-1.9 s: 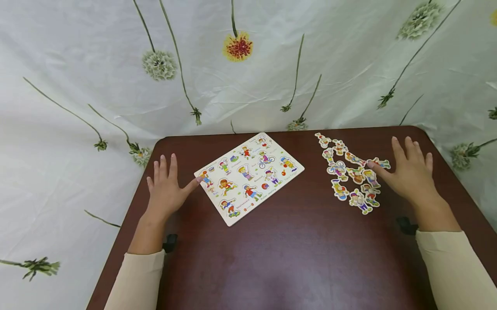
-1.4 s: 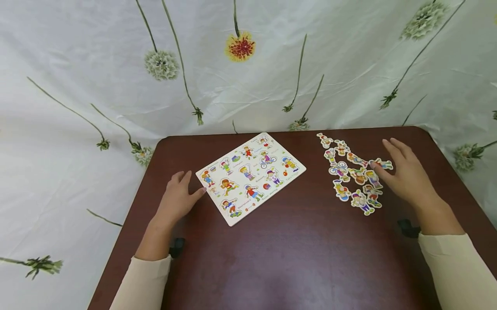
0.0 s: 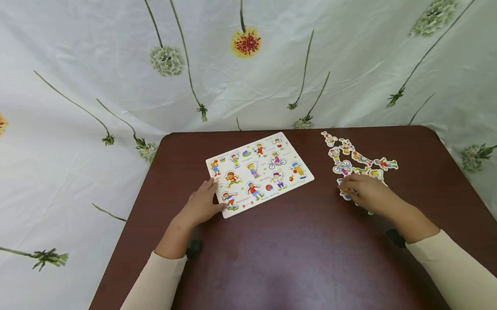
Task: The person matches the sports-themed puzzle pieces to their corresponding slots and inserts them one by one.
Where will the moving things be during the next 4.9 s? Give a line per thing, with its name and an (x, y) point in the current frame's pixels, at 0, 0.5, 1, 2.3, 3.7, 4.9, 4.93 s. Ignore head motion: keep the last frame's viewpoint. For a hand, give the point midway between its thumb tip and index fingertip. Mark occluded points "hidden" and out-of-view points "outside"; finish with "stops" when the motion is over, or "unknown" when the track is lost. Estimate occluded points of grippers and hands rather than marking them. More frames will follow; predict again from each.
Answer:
white sports puzzle board: (259, 173) (266, 174) (276, 176) stops
table tennis player puzzle piece: (344, 189) (344, 189) (344, 189) (328, 182) (319, 189) stops
left hand: (212, 192) (215, 185) (226, 181) unknown
right hand: (332, 191) (332, 191) (334, 189) (319, 182) (308, 187) (352, 183) (352, 184)

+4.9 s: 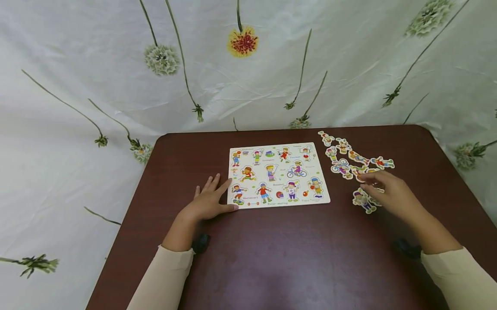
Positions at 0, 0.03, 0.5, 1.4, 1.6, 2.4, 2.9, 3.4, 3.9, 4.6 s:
purple-capped athlete puzzle piece: (363, 201) (363, 201) (363, 201) (352, 198) (343, 194) (301, 189) (291, 191) stops
right hand: (350, 182) (350, 184) (348, 201) (341, 197) (332, 195) (292, 191) (281, 192) (280, 192) (280, 192) (286, 180)

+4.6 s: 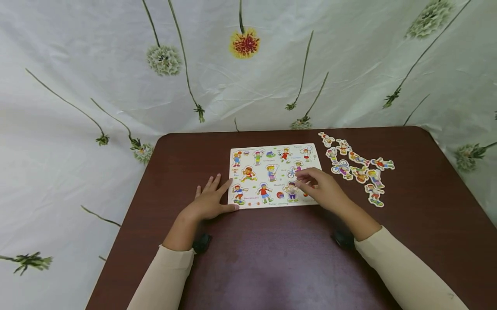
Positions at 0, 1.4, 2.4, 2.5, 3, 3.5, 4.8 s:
skateboarder puzzle piece: (374, 195) (374, 195) (374, 197) (374, 197) (373, 196) (360, 192) (272, 191)
right hand: (286, 180) (357, 182) (362, 192) (362, 192) (361, 192) (348, 187) (261, 189)

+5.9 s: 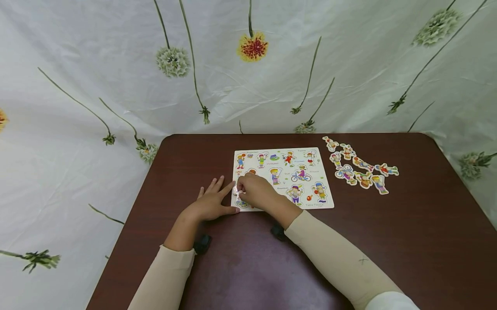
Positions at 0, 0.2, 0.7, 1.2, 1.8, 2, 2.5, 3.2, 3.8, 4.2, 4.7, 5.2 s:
cyclist puzzle piece: (346, 174) (346, 174) (346, 174) (346, 174) (346, 174) (346, 174) (346, 174) (346, 174) (345, 175) (345, 174) (346, 172) (333, 172)
right hand: (232, 194) (232, 194) (231, 194) (234, 181) (254, 170) (264, 168) (295, 161) (334, 161) (338, 170) (337, 173) (336, 171) (322, 168)

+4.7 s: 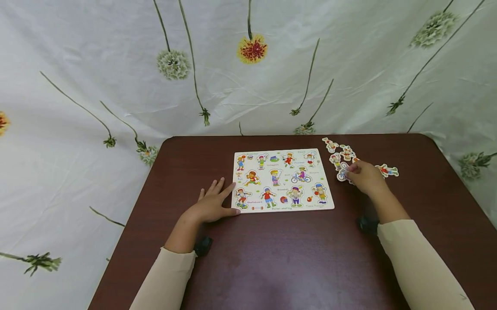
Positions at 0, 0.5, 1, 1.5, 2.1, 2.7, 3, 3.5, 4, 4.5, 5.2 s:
cyclist puzzle piece: (346, 173) (332, 172) (310, 174) (300, 177) stops
right hand: (336, 172) (322, 169) (302, 171) (291, 174) (289, 175) (289, 175) (292, 167) (311, 160) (337, 162) (351, 169) (351, 181)

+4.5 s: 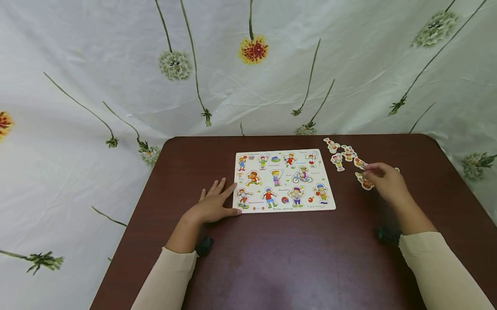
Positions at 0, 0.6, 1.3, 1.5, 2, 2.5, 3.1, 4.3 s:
runner puzzle piece: (365, 182) (364, 181) (364, 180) (360, 176) (343, 171) (313, 169) (280, 172) (252, 178)
right hand: (353, 170) (352, 181) (352, 180) (350, 176) (334, 171) (304, 170) (270, 172) (242, 177)

